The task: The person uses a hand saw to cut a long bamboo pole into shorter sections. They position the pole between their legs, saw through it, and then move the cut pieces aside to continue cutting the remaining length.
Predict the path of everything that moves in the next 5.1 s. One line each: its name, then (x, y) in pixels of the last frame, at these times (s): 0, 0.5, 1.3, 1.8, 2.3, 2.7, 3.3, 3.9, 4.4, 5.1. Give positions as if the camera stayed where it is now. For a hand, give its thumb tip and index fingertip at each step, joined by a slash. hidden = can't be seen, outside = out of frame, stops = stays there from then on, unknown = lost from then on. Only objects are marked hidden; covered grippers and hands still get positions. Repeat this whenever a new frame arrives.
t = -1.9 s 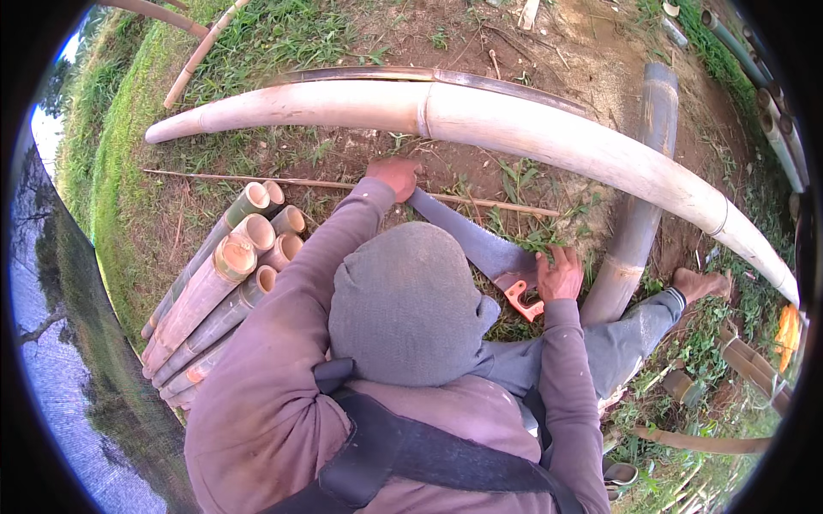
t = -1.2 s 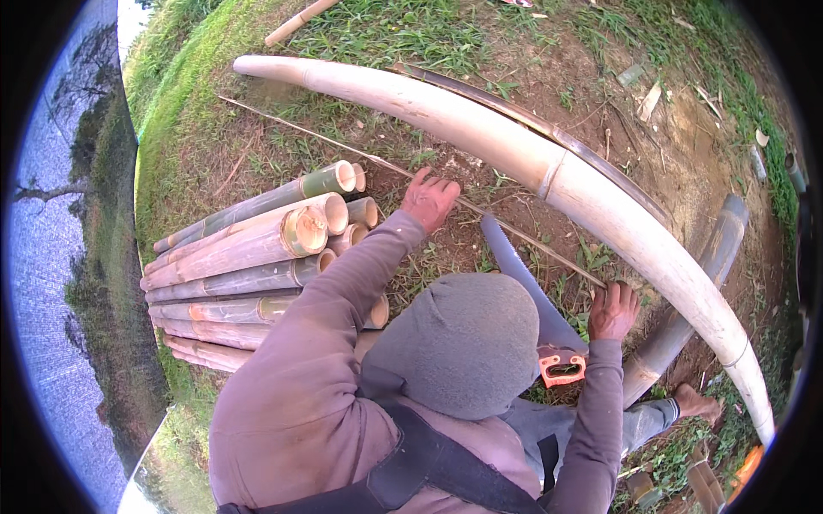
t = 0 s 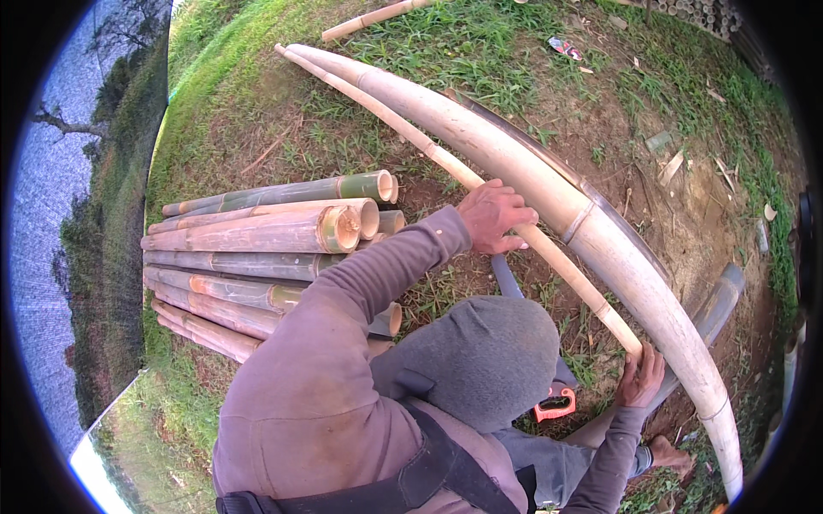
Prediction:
hand saw with orange handle: (561, 373) (561, 373) (561, 373) (561, 373) (561, 373) (561, 373) (561, 373) (561, 373) (532, 349) (599, 486)
long thin bamboo strip: (468, 179) (479, 178) (591, 238) (580, 227) (582, 231) (524, 201) (512, 201) (571, 238) (575, 228) (585, 230)
left hand: (519, 247)/(531, 220) (529, 247)/(538, 220) (568, 243)/(591, 219) (588, 251)/(611, 240) (582, 256)/(608, 243) (559, 263)/(586, 250) (563, 272)/(586, 257) (568, 264)/(595, 254) (573, 252)/(600, 244) (574, 245)/(601, 238)
right hand: (627, 357)/(646, 342) (637, 355)/(654, 340) (658, 330)/(678, 322) (566, 393)/(574, 387) (644, 341)/(673, 327) (630, 338)/(646, 321) (633, 341)/(648, 324) (642, 340)/(660, 327) (531, 407)/(536, 404) outside

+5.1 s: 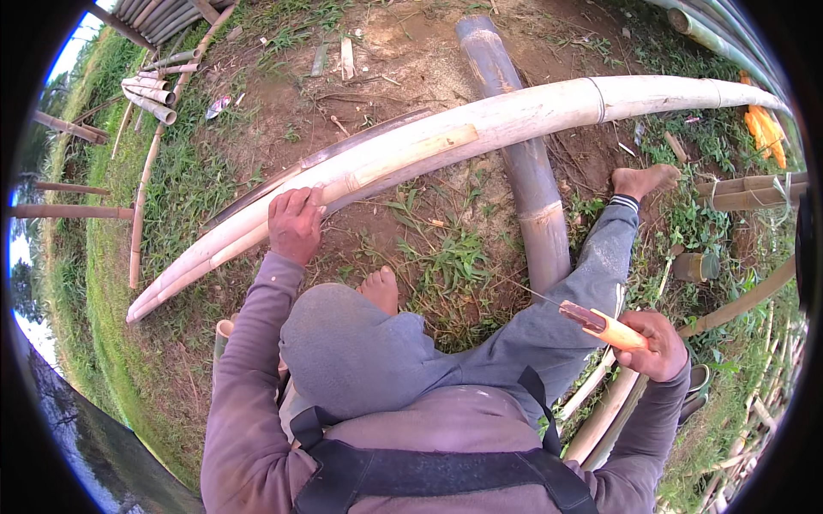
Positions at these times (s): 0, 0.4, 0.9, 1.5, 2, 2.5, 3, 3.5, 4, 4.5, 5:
hand saw with orange handle: (566, 310) (539, 195) (509, 190) (513, 224) (514, 208) (506, 183) (504, 184) (506, 179) (507, 169) stops
long thin bamboo strip: (309, 197) (300, 199) (307, 196) (317, 185) (308, 181) (332, 226) (346, 264) (309, 275) (301, 279) (333, 268) (333, 268)
left hand: (321, 210)/(321, 185) (320, 208)/(321, 182) (315, 209)/(317, 183) (306, 205)/(313, 178) (312, 197)/(316, 171) (332, 239)/(331, 214) (358, 223)/(355, 196) (333, 265)/(324, 251) (345, 267)/(318, 252) (391, 176)/(382, 129) (398, 183)/(386, 122)
right hand: (618, 364)/(620, 344) (563, 295)/(581, 271) (530, 284)/(541, 267) (528, 299)/(538, 294) (533, 302)/(541, 297) (524, 268)/(532, 262) (525, 271)/(534, 264) (537, 266)/(541, 259) (547, 265)/(549, 256) (527, 266)/(531, 261) (540, 262)/(560, 229)

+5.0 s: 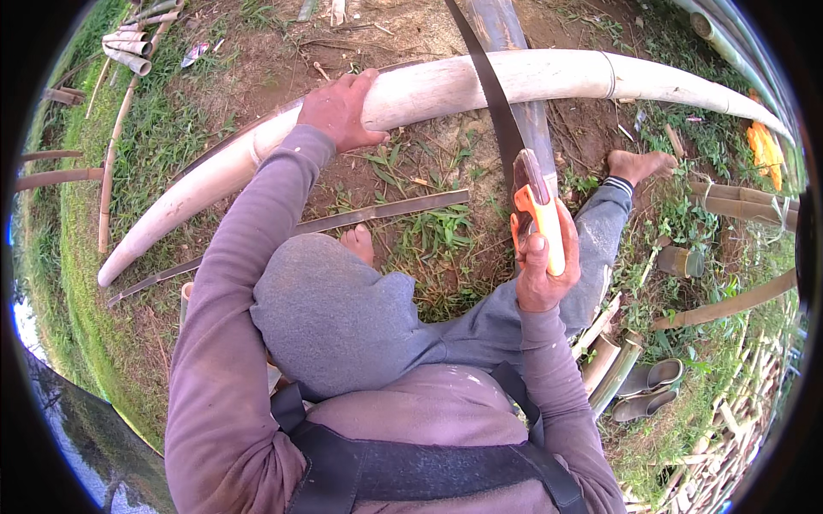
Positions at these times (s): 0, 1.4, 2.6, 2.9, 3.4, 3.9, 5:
hand saw with orange handle: (507, 128) (509, 164) (507, 171) (481, 66) (509, 65) (492, 118) (514, 187)
right hand: (535, 234)/(557, 201) (528, 260)/(553, 229) (521, 271)/(543, 244) (512, 127)/(521, 110) (532, 158)/(556, 133) (511, 224)/(538, 196) (532, 278)/(549, 250)

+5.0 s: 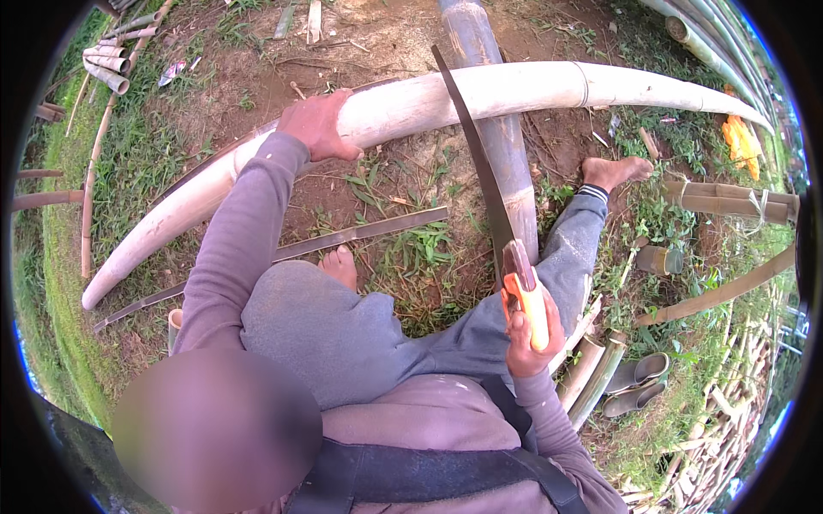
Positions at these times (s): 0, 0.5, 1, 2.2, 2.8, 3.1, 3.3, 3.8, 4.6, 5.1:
hand saw with orange handle: (495, 206) (497, 209) (499, 211) (474, 112) (482, 122) (487, 128) (504, 115) (528, 116) (513, 110) (523, 108)
left hand: (353, 152)/(343, 93) (356, 154)/(346, 96) (357, 156)/(344, 98) (368, 163)/(355, 101) (322, 89)/(315, 82) (270, 78)/(274, 63) (284, 71)/(282, 53) (269, 61)/(267, 54) (334, 54)/(331, 52) (348, 98)/(357, 86)
right hand: (515, 293)/(531, 265) (518, 302)/(532, 273) (519, 302)/(539, 275) (501, 211)/(509, 203) (484, 231)/(494, 209) (479, 251)/(494, 216) (487, 260)/(500, 234) (489, 261)/(495, 240) (489, 249)/(491, 240) (489, 245)/(498, 226)

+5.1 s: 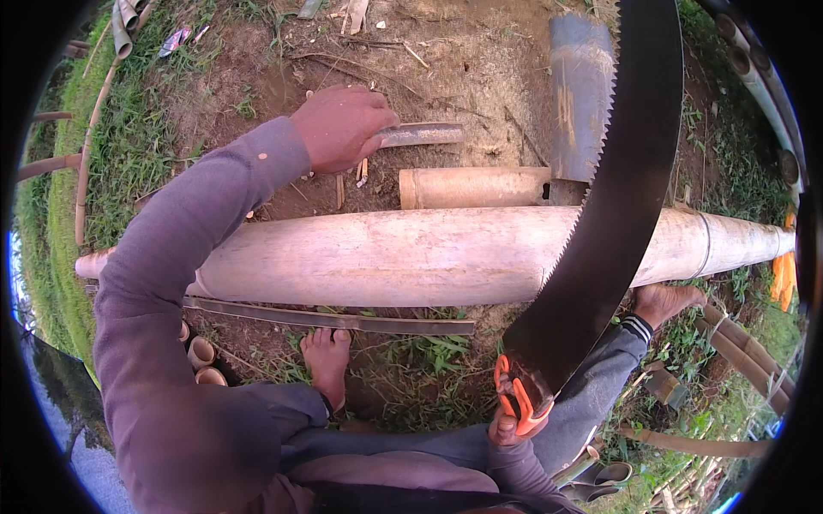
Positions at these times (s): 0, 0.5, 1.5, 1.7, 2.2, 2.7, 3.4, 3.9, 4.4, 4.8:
hand saw with orange handle: (611, 238) (615, 248) (579, 269) (563, 307) (547, 365) (551, 400) (541, 344) (539, 326) (472, 257) (469, 291)
dark split bamboo slat: (392, 135) (176, 190) (271, 121) stops
left hand: (378, 144)/(394, 125) (433, 104)/(456, 92) (299, 235)/(304, 174) (323, 300)/(325, 227) (342, 267)/(342, 194) (324, 255)/(336, 156) (350, 252)/(359, 151) (360, 257)/(366, 163) (349, 277)/(357, 182) (334, 292)/(348, 188)
right hand: (502, 425)/(522, 371) (504, 430)/(523, 369) (512, 424)/(534, 367) (520, 437)/(548, 381) (538, 441)/(562, 402) (506, 459)/(548, 435) (494, 424)/(531, 404) (493, 416)/(524, 398) (448, 367)/(465, 361) (531, 364)/(545, 355)

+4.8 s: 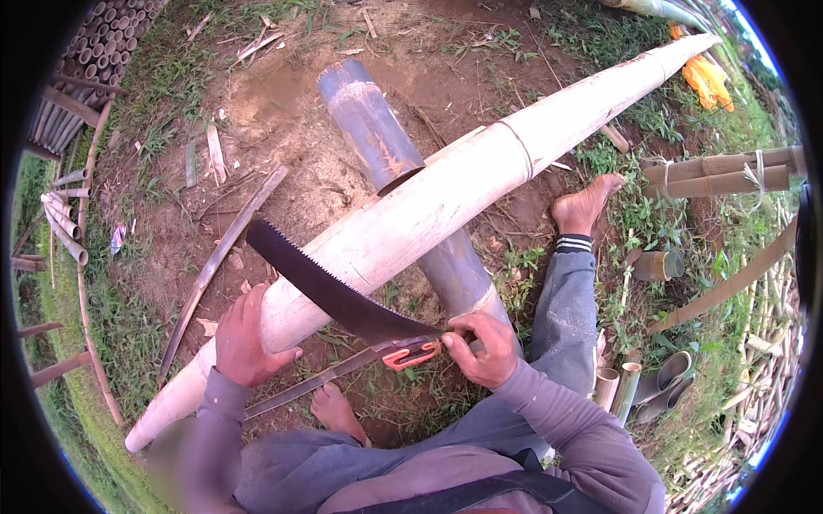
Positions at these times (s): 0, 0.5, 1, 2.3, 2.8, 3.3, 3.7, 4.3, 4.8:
hand saw with orange handle: (347, 306) (368, 316) stops
left hand: (291, 354)/(258, 285) (295, 348)/(263, 281) (293, 340)/(261, 267) (296, 362)/(260, 314) (299, 365)/(263, 308) (295, 348)/(265, 282) (339, 421)/(335, 384) (433, 488)/(444, 451) (432, 468)/(415, 440)
right hand: (449, 332)/(456, 319) (491, 300)/(502, 284) (528, 208)/(539, 179) (469, 89)/(470, 85) (453, 43)/(452, 46) (499, 103)/(475, 90) (604, 401)/(590, 388) outside outside

